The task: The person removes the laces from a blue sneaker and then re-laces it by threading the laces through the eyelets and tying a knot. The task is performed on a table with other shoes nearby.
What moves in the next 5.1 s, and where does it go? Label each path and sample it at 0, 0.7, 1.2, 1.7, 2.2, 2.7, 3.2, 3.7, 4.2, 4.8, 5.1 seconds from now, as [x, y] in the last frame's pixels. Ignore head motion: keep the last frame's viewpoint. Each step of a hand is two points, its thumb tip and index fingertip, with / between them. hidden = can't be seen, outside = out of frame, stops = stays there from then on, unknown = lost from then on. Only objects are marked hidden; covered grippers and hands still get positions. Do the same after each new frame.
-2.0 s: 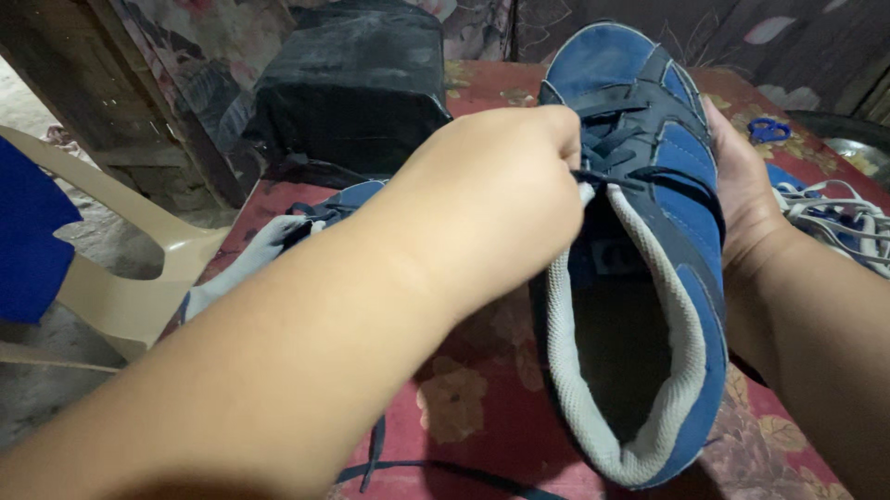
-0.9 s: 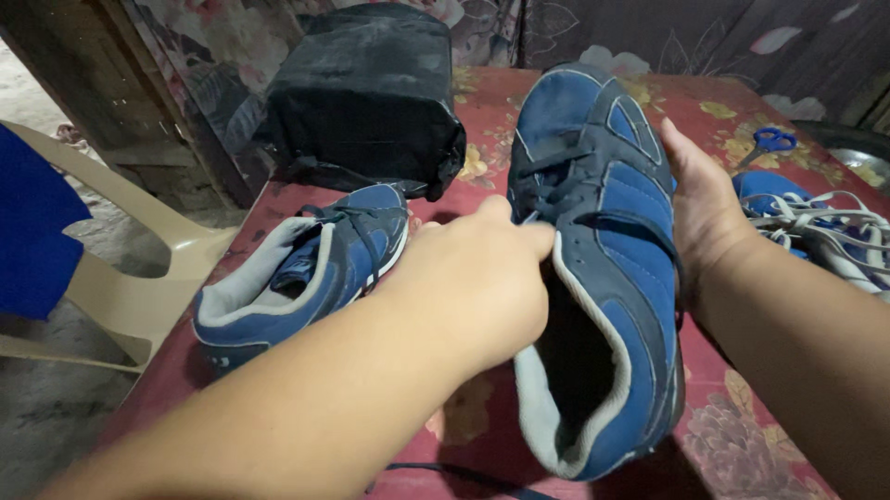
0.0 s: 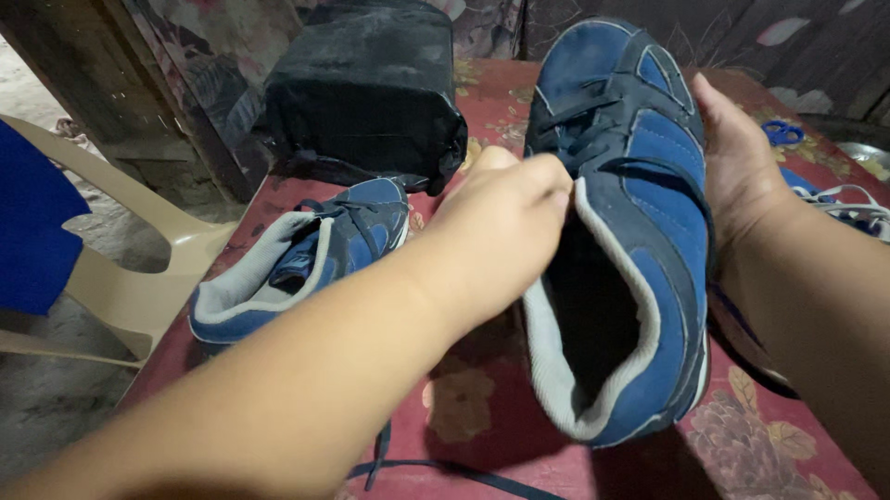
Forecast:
navy and blue sneaker: [620, 229] [611, 249] [621, 229] [627, 209] [639, 208] [641, 209] [641, 208] [634, 216] [626, 231] [631, 223] [636, 220]
dark navy shoelace: [598, 156] [585, 180] [608, 154] [602, 138] [621, 136] [628, 137] [634, 123] [637, 138] [625, 154] [629, 171] [634, 161]
left hand: [563, 191]/[569, 189] [522, 271]/[528, 243] [550, 186]/[556, 180] [560, 173]/[564, 170] [574, 178]/[574, 171] [601, 189]/[616, 171] [628, 180]/[626, 189] [623, 172]/[629, 182] [596, 197]/[611, 186] [606, 169]/[602, 147] [616, 168]/[610, 153]
right hand: [699, 73]/[623, 89] [655, 106]/[595, 124] [703, 80]/[633, 98] [715, 46]/[639, 66] [733, 64]/[650, 81] [741, 57]/[660, 76] [737, 57]/[661, 85] [731, 77]/[656, 96] [721, 88]/[648, 114] [721, 102]/[634, 125] [732, 73]/[644, 82]

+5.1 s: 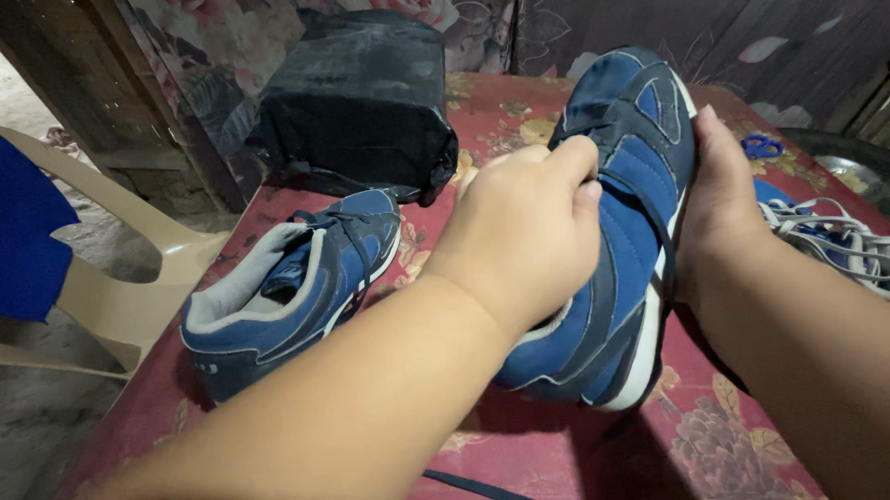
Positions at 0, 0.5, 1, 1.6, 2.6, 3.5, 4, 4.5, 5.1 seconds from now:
navy and blue sneaker: [619, 233] [633, 220] [757, 157] [815, 178] [680, 273] [567, 333] [559, 334] stops
dark navy shoelace: [612, 178] [611, 200] [767, 107] [775, 135] [701, 200] [665, 241] [652, 221] [579, 189] [612, 194]
left hand: [595, 185]/[590, 171] [573, 110]/[587, 122] [531, 354]/[493, 347] [693, 254]/[700, 242] [629, 219]/[625, 217] [560, 267]/[545, 262] [709, 170]/[703, 193] [510, 68]/[495, 91] [538, 159]/[554, 155]
right hand: [705, 94]/[624, 101] [728, 113]/[648, 117] outside/[820, 71] outside/[866, 93] [771, 208]/[712, 198] [773, 147]/[703, 156] [780, 70]/[712, 95] [654, 146]/[647, 156] [620, 156]/[595, 200]

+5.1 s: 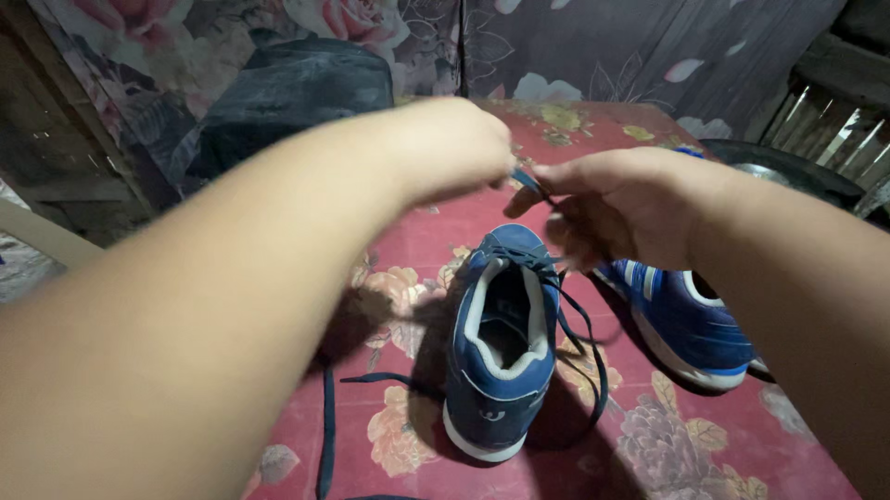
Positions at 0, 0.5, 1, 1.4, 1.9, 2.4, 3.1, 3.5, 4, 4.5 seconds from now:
navy and blue sneaker: [501, 342] [501, 342] [502, 338] [501, 338] [501, 340] [528, 338] [530, 352] [529, 349] [529, 349] [531, 342]
dark navy shoelace: [545, 208] [584, 227] [541, 281] [530, 282] [497, 266] [517, 256] [575, 292] [547, 266] [575, 297] [523, 271]
left hand: [478, 178]/[493, 174] [493, 196]/[490, 196] [478, 266]/[481, 264] [481, 264]/[484, 261] [484, 266]/[477, 269] [509, 254]/[496, 267] [528, 232]/[523, 234] [532, 219]/[524, 219] [518, 286]/[508, 254] [491, 258]/[495, 266]
right hand: [546, 175]/[528, 215] [563, 182]/[567, 197] [515, 261]/[517, 269] [527, 271]/[529, 274] [502, 282]/[500, 276] [537, 278]/[531, 275] [541, 246]/[540, 254] [531, 238]/[539, 255] [529, 267]/[527, 275] [536, 295]/[538, 288]

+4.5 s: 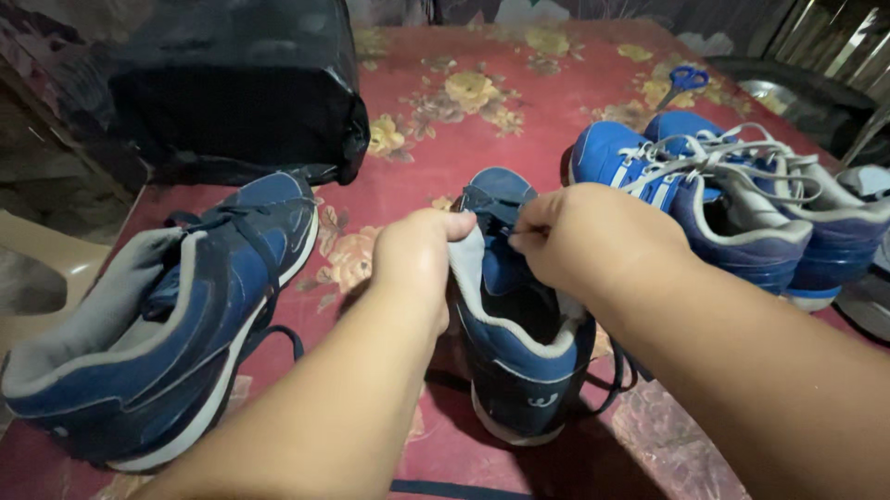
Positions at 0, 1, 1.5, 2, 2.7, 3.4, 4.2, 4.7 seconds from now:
navy and blue sneaker: [520, 306] [516, 310] [511, 306] [517, 306] [521, 304] [638, 139] [576, 155] [607, 160]
dark navy shoelace: [508, 225] [485, 224] [580, 292] [580, 291] [457, 210] [674, 117] [609, 77] [622, 35]
left hand: [470, 212]/[476, 221] [476, 233]/[465, 238] [475, 229]/[464, 226] [478, 220]/[478, 225] [282, 82]/[294, 109] [618, 186]/[553, 123] [563, 132]/[502, 117] [498, 39]/[498, 93]
right hand: [524, 252]/[526, 242] [485, 246]/[494, 249] [494, 230]/[493, 239] [487, 226]/[490, 203] [603, 142]/[592, 145] [709, 43]/[655, 42] outside/[584, 37] outside

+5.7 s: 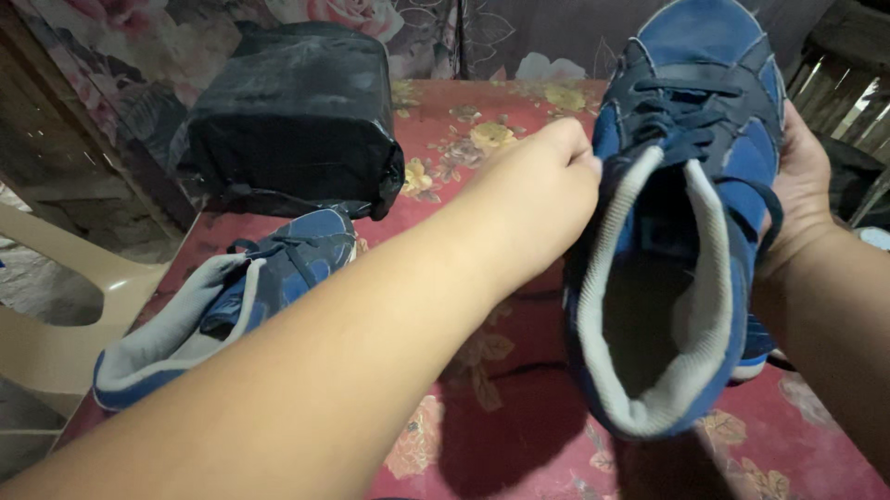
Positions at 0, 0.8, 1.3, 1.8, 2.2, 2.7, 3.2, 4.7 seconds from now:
navy and blue sneaker: [674, 215] [634, 208] [645, 178] [632, 188] [636, 195] [553, 320] [533, 352] [533, 352]
dark navy shoelace: [667, 125] [598, 146] [612, 123] [610, 127] [629, 128] [519, 223] [471, 272] [420, 240]
left hand: [598, 159]/[582, 175] [514, 159]/[487, 147] [610, 193]/[595, 199] [616, 214]/[620, 200] [603, 123]/[595, 162] [531, 262]/[499, 224] [487, 259]/[470, 272] [405, 186]/[412, 189]
right hand: [767, 87]/[725, 91] [724, 82]/[676, 92] [754, 51]/[678, 60] [742, 53]/[676, 60] [730, 74]/[672, 76] [553, 231]/[531, 235] [499, 233]/[472, 199] [466, 184]/[443, 204]

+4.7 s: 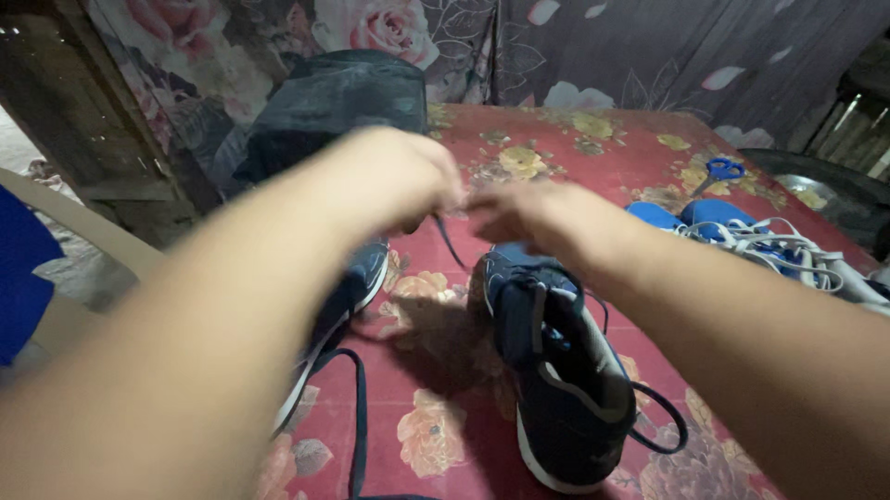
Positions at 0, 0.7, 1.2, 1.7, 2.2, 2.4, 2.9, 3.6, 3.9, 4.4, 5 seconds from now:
navy and blue sneaker: [556, 361] [556, 361] [556, 361] [531, 362] [541, 350] [525, 344] [553, 240] [591, 200] [590, 203] [598, 213] [591, 215]
dark navy shoelace: [456, 253] [518, 192] [468, 234] [478, 285] [526, 263] [505, 266] [531, 168] [552, 140] [549, 145] [561, 153] [562, 154]
left hand: [446, 203]/[451, 205] [503, 178]/[507, 177] [374, 96]/[405, 120] [588, 257]/[576, 261] [533, 302]/[519, 294] [487, 294]/[481, 292] [501, 237]/[495, 241] [533, 210]/[549, 212] [535, 207]/[550, 216] [555, 217]/[566, 208] [554, 228]/[585, 193]
right hand: [502, 203]/[479, 220] [506, 196]/[497, 222] [568, 202]/[566, 208] [557, 349]/[549, 338] [548, 300]/[513, 276] [602, 274]/[578, 312] [617, 182]/[549, 197] [672, 125]/[622, 144] [672, 132]/[622, 145] [679, 150]/[626, 168] [666, 159]/[611, 168]

